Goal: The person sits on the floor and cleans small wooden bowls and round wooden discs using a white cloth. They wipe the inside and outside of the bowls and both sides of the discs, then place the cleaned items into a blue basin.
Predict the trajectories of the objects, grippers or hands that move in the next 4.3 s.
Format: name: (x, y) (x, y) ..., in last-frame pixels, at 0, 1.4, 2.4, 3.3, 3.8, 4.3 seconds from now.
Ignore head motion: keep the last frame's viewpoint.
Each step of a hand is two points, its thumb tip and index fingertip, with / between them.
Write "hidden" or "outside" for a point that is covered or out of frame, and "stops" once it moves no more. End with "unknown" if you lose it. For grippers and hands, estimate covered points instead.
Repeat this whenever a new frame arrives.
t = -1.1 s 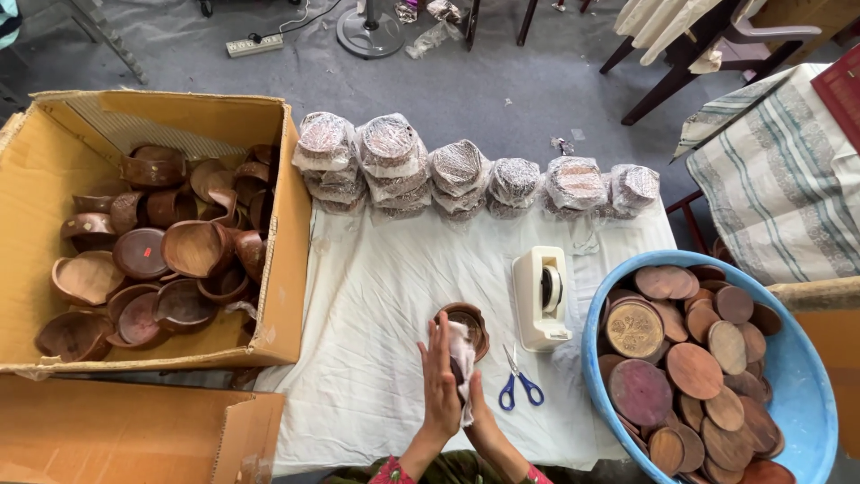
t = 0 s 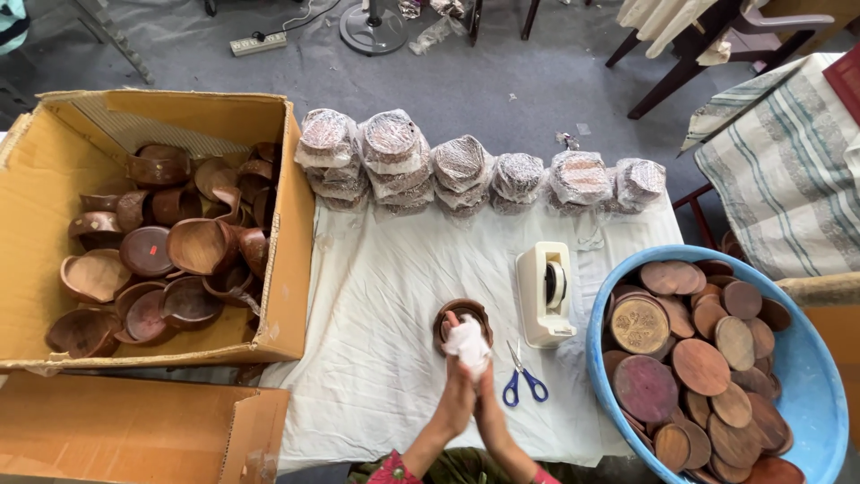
white cloth: (468, 346) (525, 363) (625, 366) (650, 385) (731, 368) (635, 255)
left hand: (456, 364)/(458, 323) (469, 358)/(442, 308) (458, 351)/(449, 326) (451, 351)/(446, 330) stops
right hand: (488, 373)/(472, 349) (539, 354)/(535, 347) (617, 383)/(640, 356) (645, 399)/(673, 369) (720, 371)/(735, 356) (650, 255)/(635, 227)

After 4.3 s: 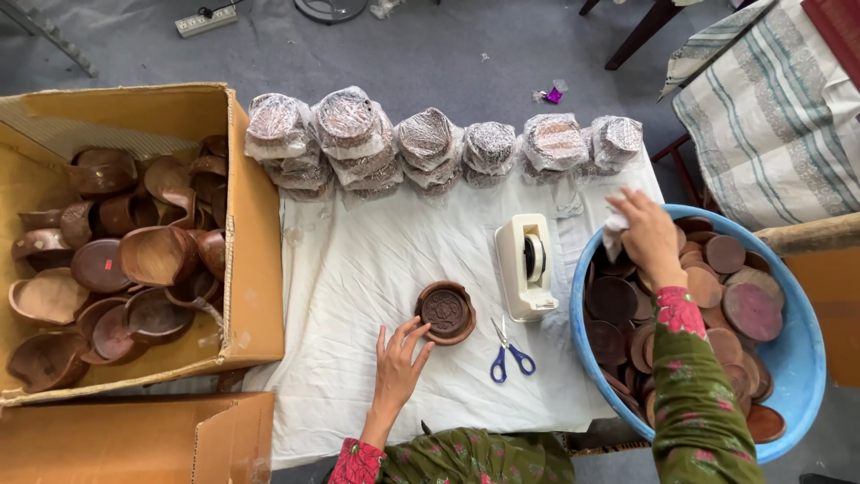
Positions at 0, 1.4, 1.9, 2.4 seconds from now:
white cloth: (614, 229) (618, 315) (494, 333) (464, 341)
dark carved wooden disc: hidden (586, 292) (448, 371) hidden
left hand: (432, 346)/(427, 325) (425, 330)/(438, 316) (421, 320)/(462, 308) (443, 352)/(436, 303)
right hand: (629, 228)/(613, 199) (624, 321)/(605, 294) (501, 347)/(500, 308) (471, 353)/(457, 338)

